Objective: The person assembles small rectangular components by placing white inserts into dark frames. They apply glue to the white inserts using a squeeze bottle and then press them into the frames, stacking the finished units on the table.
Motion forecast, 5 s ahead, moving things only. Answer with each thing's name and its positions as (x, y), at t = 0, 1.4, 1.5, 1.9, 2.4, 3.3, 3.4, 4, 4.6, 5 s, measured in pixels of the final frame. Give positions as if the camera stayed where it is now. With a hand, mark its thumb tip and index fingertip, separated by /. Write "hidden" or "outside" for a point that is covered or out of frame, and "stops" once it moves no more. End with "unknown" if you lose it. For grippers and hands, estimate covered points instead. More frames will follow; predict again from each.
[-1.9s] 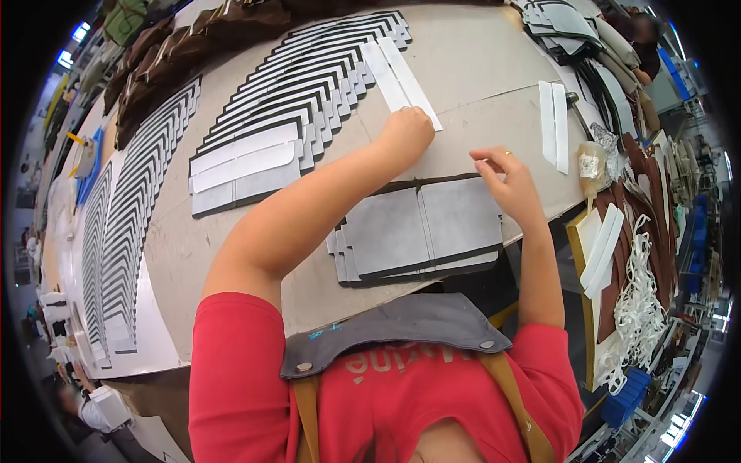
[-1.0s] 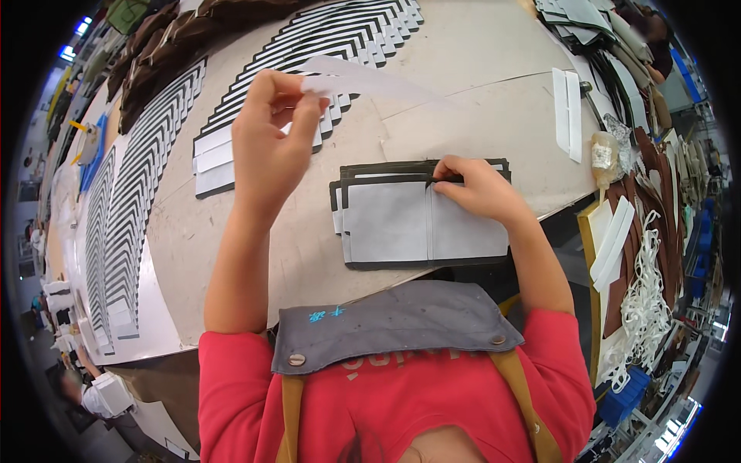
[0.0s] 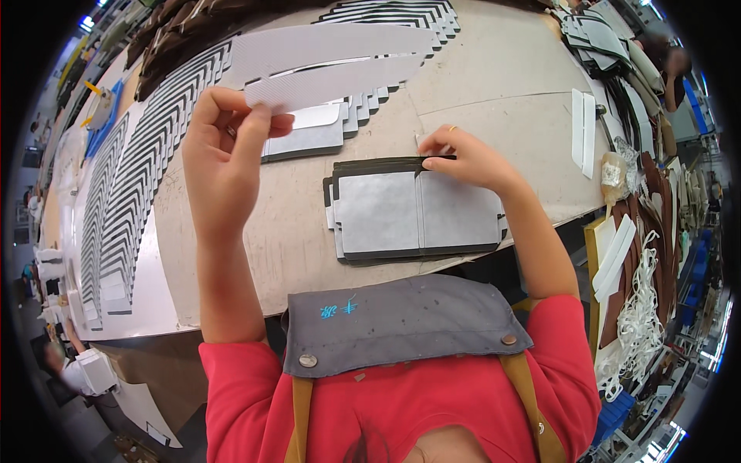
white slotted insert: (330, 64) (421, 204) stops
left hand: (260, 109)/(257, 108) (344, 235)/(351, 211) (343, 234)/(351, 209) (349, 234)/(355, 205) (345, 234)/(352, 204) (397, 230)/(412, 204) (398, 231)/(409, 206) (396, 240)/(412, 218) stops
right hand: (428, 161)/(423, 145) (491, 224)/(486, 200) (490, 224)/(484, 199) (492, 226)/(485, 202) (489, 226)/(483, 200) (445, 200)/(443, 188) (446, 192)/(445, 180) (434, 181)/(435, 173) stops

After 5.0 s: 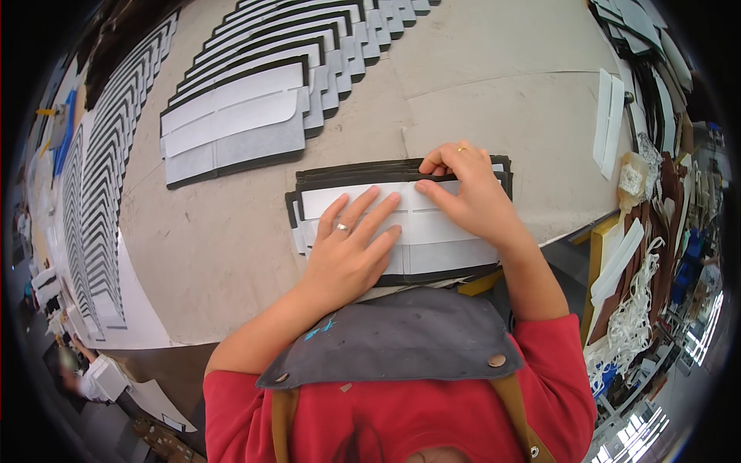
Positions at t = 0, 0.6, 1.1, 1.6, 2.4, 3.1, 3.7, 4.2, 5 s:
white slotted insert: (409, 212) (392, 223) (262, 198) (270, 210) (325, 232) (205, 132) (209, 126) (210, 125) (217, 124)
dark-edged grey panel: (409, 228) (396, 235) (274, 209) (281, 221) (328, 244) (209, 147) (212, 143) (213, 141) (221, 140)
left hand: (378, 248)/(394, 228) (296, 213)/(280, 172) (200, 207)/(191, 188) (211, 217)/(197, 191) (237, 226)/(220, 195) (154, 140)/(145, 126) (170, 135)/(160, 120) (222, 146)/(221, 126) (187, 147)/(186, 131)
right hand: (425, 188)/(430, 176) (432, 180)/(439, 177) (386, 162)/(378, 129) (399, 157)/(404, 152) (457, 197)/(458, 183) (304, 84)/(318, 88) (306, 86)/(323, 87) (327, 51)/(335, 54) (500, 32)/(500, 32)

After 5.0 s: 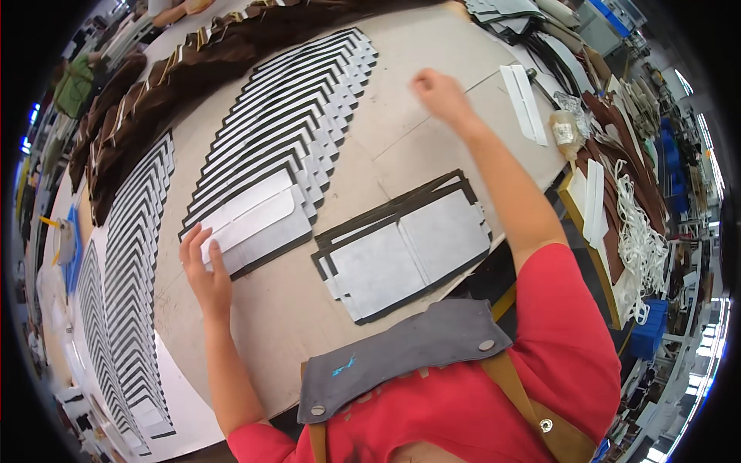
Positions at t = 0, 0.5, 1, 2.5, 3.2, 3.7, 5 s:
white slotted insert: (523, 103) (513, 83) (452, 160) (408, 239) stops
left hand: (214, 243)/(210, 230) (299, 231)/(298, 215) (385, 230)/(386, 221) (355, 295)/(349, 271) (359, 293)/(352, 269) (361, 290)/(352, 267) (402, 269)/(404, 256)
right hand: (414, 84)/(414, 84) (515, 100)/(516, 98) (438, 187)/(428, 166) (473, 230)/(463, 216) (476, 225)/(462, 212) (477, 226)/(464, 212) (415, 215)/(410, 207)

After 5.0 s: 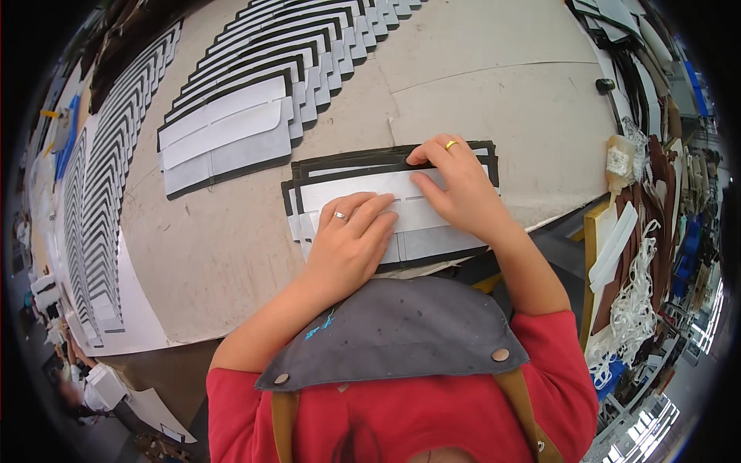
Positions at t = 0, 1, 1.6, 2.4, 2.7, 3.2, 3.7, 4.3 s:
white slotted insert: (401, 199) (405, 193) (390, 214) (238, 202) (179, 156) (171, 156) (179, 158) (205, 169)
dark-edged grey panel: (401, 216) (404, 214) (393, 226) (261, 201) (192, 164) (186, 166) (192, 167) (212, 182)
left hand: (384, 230)/(391, 218) (378, 233)/(396, 211) (300, 215)/(282, 182) (190, 183)/(176, 159) (152, 157)/(137, 145) (165, 152)/(147, 140) (228, 145)/(223, 134) (258, 132)/(258, 123)
right hand: (422, 174)/(419, 163) (417, 175)/(417, 166) (415, 189)/(412, 171) (377, 141)/(376, 135) (278, 96)/(284, 81) (286, 95)/(291, 74) (283, 95)/(280, 93) (553, 137)/(545, 124)

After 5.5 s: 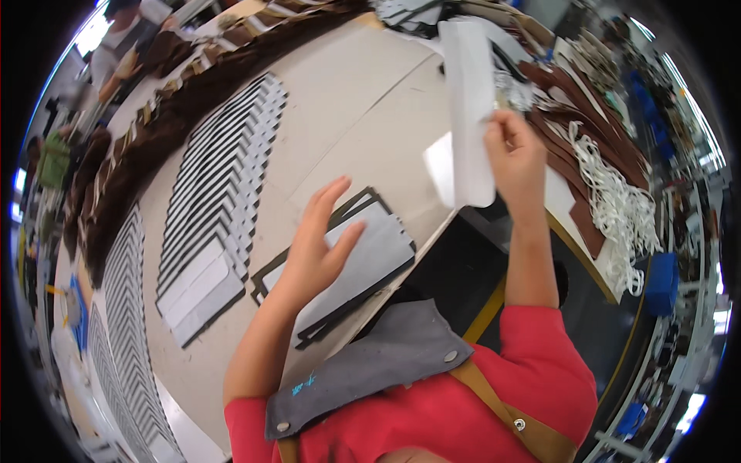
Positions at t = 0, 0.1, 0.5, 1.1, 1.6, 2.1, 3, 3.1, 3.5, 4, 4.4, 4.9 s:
white slotted insert: (470, 112) (389, 134) (339, 188) (324, 170) (477, 86) (424, 124) stops
white slotted insert: hidden hidden hidden hidden (249, 215) (302, 169) (374, 124) stops
white slotted insert: hidden hidden hidden hidden (241, 214) (287, 188) (296, 144) (322, 147) (356, 126) (451, 111) stops
white slotted insert: hidden hidden hidden hidden (227, 210) (277, 189) (270, 158) (296, 150) (295, 131) (328, 144) stops
left hand: (358, 225)/(348, 184) (374, 212)/(353, 169) (308, 206)/(316, 190) (322, 194)/(325, 184) (216, 218)/(234, 213) (265, 205)/(286, 202) (265, 184)/(282, 181) (285, 172)/(302, 173) (288, 162)/(300, 159) (315, 141)/(301, 122) (314, 151)/(310, 135) (318, 163)/(319, 149)
right hand: (489, 126)/(486, 119) (414, 147)/(411, 140) (371, 173)/(366, 173) (333, 193)/(335, 190) (498, 89)/(497, 84) (320, 172)/(318, 182) (355, 132)/(354, 151) (341, 144)/(338, 167) (375, 115)/(368, 119) (463, 104)/(460, 102) (479, 95)/(484, 89) (502, 112)/(516, 129)

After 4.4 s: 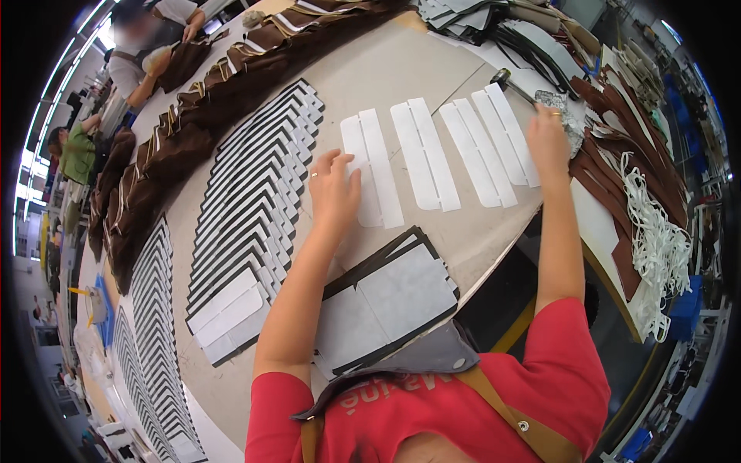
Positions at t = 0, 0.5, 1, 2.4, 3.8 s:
glue squeeze bottle: (567, 139) (556, 140) (444, 81) (457, 74) (455, 105)
left hand: (355, 174)/(349, 156) (358, 188)/(360, 172) (349, 189)/(349, 171) (364, 191)/(364, 174) (416, 200)/(410, 177)
right hand: (533, 116)/(538, 109) (556, 135)/(567, 152) (487, 76)/(476, 74) (461, 73)/(460, 77) (460, 105)/(462, 107)

